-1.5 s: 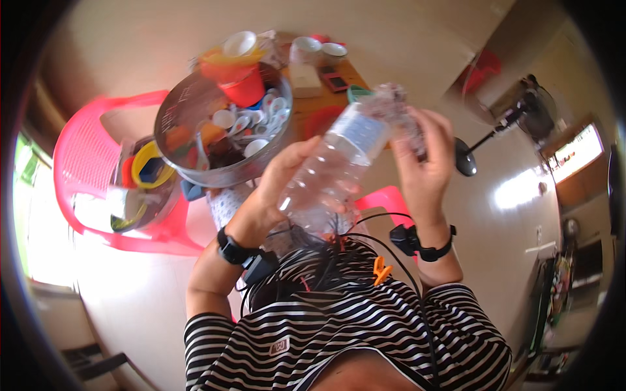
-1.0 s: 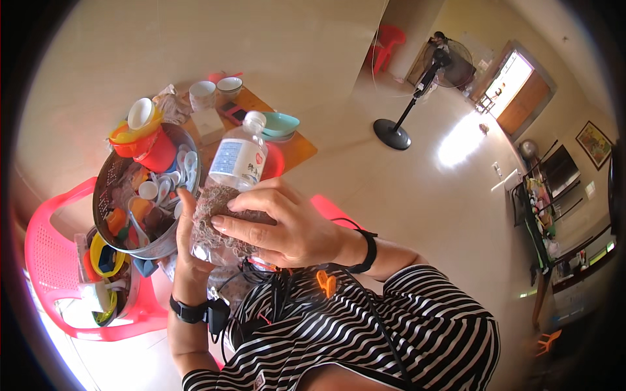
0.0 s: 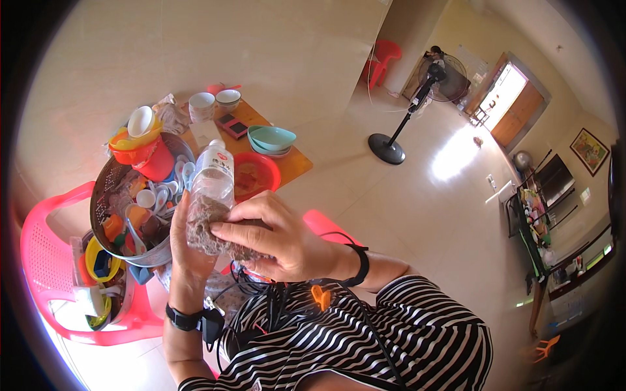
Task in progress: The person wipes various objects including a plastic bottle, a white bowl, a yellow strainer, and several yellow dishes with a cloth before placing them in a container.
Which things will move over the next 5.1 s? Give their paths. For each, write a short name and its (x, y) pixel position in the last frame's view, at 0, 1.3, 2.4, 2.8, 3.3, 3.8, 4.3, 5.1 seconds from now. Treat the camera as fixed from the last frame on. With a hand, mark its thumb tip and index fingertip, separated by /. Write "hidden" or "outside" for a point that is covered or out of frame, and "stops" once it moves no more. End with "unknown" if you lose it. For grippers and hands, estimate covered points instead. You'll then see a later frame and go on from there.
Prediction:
clear plastic bottle: (210, 194) (241, 216) (193, 178) (117, 216) (93, 178) (104, 196) stops
gray-brown wiping cloth: (215, 230) (253, 211) (299, 174) (271, 185) (264, 193) (263, 188) (259, 200) (184, 212)
shallow white bowl: (140, 121) (140, 121) (140, 121) (140, 121) (140, 121) (136, 123) (123, 157) (140, 220)
left hand: (179, 192)/(209, 185) (209, 218)/(247, 213) (187, 187)/(203, 177) (105, 205)/(109, 209) (130, 141)/(118, 134) (164, 131)/(148, 130) (142, 181)/(137, 167) (156, 237)/(154, 234)
right hand: (244, 258)/(217, 227) (260, 224)/(243, 198) (301, 161)/(289, 161) (272, 173)/(266, 172) (264, 180)/(259, 183) (265, 176)/(259, 185) (259, 188)/(252, 194) (183, 207)/(178, 205)

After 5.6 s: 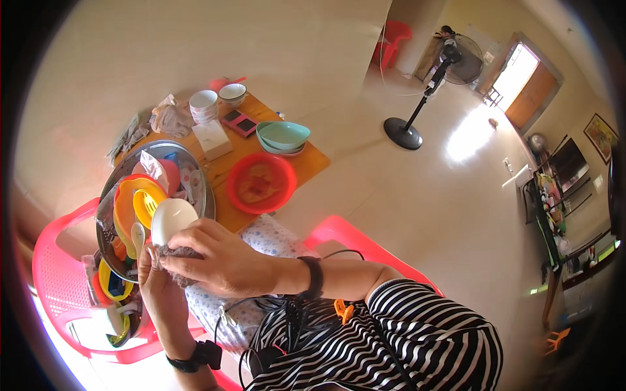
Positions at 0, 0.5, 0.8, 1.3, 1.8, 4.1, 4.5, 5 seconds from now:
gray-brown wiping cloth: (181, 264) (233, 221) (225, 258) (260, 228) (249, 251) stops
shallow white bowl: (174, 222) (210, 223) (212, 224) (230, 264) (240, 265) hidden (116, 259) (116, 259)
left hand: (153, 253)/(159, 237) (181, 231)/(198, 216) (181, 234)/(195, 221) (196, 232)/(212, 229) (196, 224)/(226, 225) (107, 222)/(91, 236) (139, 242)/(134, 244) (146, 243)/(130, 250)
right hand: (189, 276)/(165, 261) (237, 229)/(217, 206) (241, 262)/(210, 260) (256, 201)/(242, 213) (241, 239)/(231, 241) (253, 247)/(242, 234) stops

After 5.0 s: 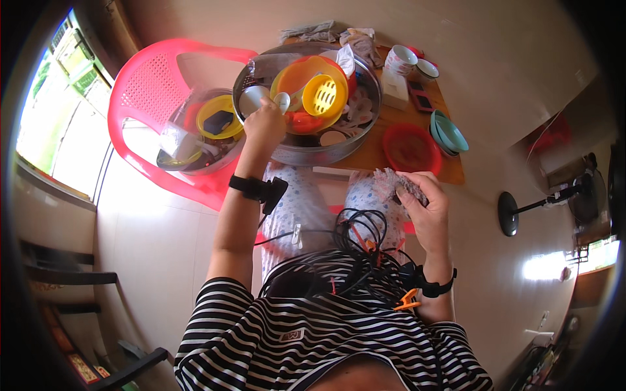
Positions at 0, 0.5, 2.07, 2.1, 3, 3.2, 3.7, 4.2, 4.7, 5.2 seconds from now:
gray-brown wiping cloth: (397, 188) (400, 187) (444, 169) (443, 169) (431, 181) (432, 180) (451, 180) (453, 180) (456, 187) (431, 180)
yellow slotted strainer: (324, 96) (324, 96) (324, 96) (324, 96) (323, 96) (323, 97) (401, 136) (414, 183) (418, 148) (418, 175)
cream soup spoon: (281, 103) (289, 88) (396, 128) (382, 113) (267, 130) stops
left hand: (287, 114)/(266, 108) (283, 101)/(278, 97) (384, 152)/(389, 142) (367, 135)/(373, 127) (324, 108)/(319, 103) (325, 118)/(323, 114) (374, 148)/(375, 141) (386, 183)/(392, 178) (378, 143)/(391, 143) (390, 167)/(401, 169)
right hand: (400, 191)/(402, 176) (403, 191)/(405, 175) (446, 174)/(452, 160) (446, 175)/(452, 163) (434, 180)/(438, 171) (435, 181)/(439, 171) (454, 181)/(465, 173) (447, 183)/(455, 168) (455, 187)/(459, 181) (427, 190)/(437, 168)

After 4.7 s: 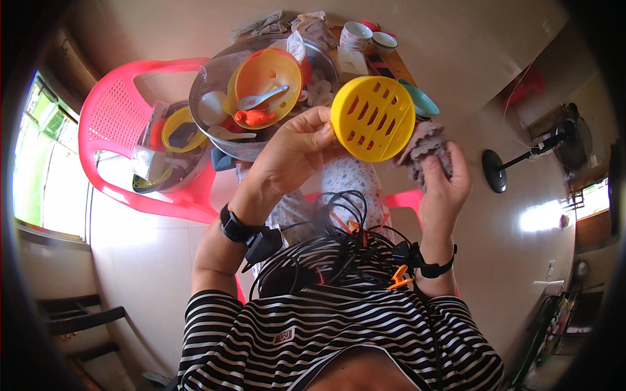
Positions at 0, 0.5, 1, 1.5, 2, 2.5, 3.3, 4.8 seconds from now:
gray-brown wiping cloth: (425, 152) (394, 148) (404, 142) (402, 136) (370, 164) (389, 138) (334, 169) (389, 152)
yellow slotted strainer: (373, 118) (380, 146) (377, 153) (371, 147) (370, 133) (366, 154) (354, 127) (359, 153)
left hand: (329, 122)/(343, 119) (348, 144)/(361, 144) (343, 139)/(358, 139) (336, 129)/(355, 130) (334, 126)/(353, 126) (356, 150)/(364, 148) (322, 120)/(344, 119) (331, 113)/(376, 128)
right hand: (424, 152)/(427, 144) (393, 160)/(398, 135) (405, 155)/(409, 131) (409, 153)/(407, 131) (370, 185)/(364, 165) (389, 140)/(394, 119) (354, 183)/(345, 158) (388, 161)/(393, 141)

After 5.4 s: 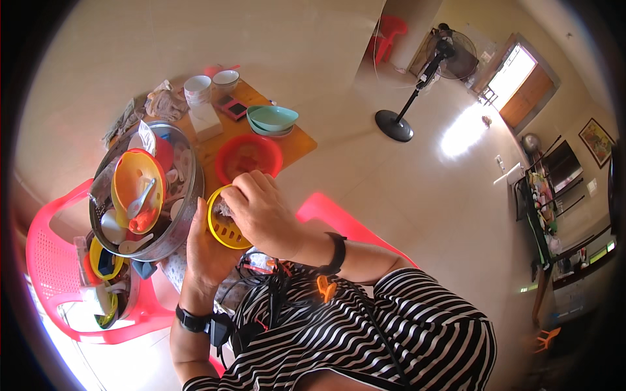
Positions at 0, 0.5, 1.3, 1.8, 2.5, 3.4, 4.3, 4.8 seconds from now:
gray-brown wiping cloth: (225, 207) (218, 225) (223, 216) (214, 206) (219, 237) (202, 240) (230, 238) (236, 244)
yellow slotted strainer: (228, 218) (215, 206) (213, 211) (213, 217) (207, 207) (211, 198) (216, 214) (221, 213)
left hand: (197, 201)/(234, 191) (182, 199)/(216, 189) (176, 199)/(209, 188) (178, 200)/(211, 189) (172, 198)/(207, 190) (172, 202)/(201, 197) (184, 194)/(220, 192) (186, 190)/(226, 189)
right hand: (233, 210)/(227, 197) (221, 232)/(207, 218) (234, 211)/(226, 194) (223, 212)/(220, 179) (230, 250)/(211, 226) (222, 262)/(187, 220) (245, 239)/(219, 225) (232, 255)/(219, 232)

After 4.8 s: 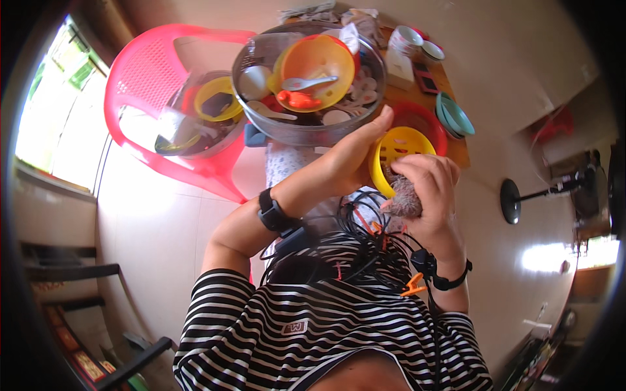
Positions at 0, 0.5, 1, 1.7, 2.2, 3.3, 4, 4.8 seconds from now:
gray-brown wiping cloth: (404, 195) (445, 167) (417, 169) (415, 169) (419, 167) (412, 160) (370, 188) (437, 172)
yellow slotted strainer: (401, 158) (368, 115) (250, 48) (300, 38) stops
pale blue soup spoon: (306, 83) (306, 83) (306, 83) (317, 82) (331, 54) (381, 135) (405, 138) (323, 66)
left hand: (387, 114)/(415, 143) (359, 90)/(359, 96) (267, 47)/(247, 47) (311, 92)/(303, 84) (321, 68)/(319, 70) (369, 114)/(387, 120) (377, 113)/(404, 131) (319, 75)/(323, 70)
right hand: (387, 200)/(402, 174) (447, 166)/(437, 154) (416, 160)/(410, 158) (412, 165)/(407, 160) (411, 163)/(405, 160) (400, 171)/(421, 140) (357, 191)/(357, 174) (436, 162)/(437, 160)

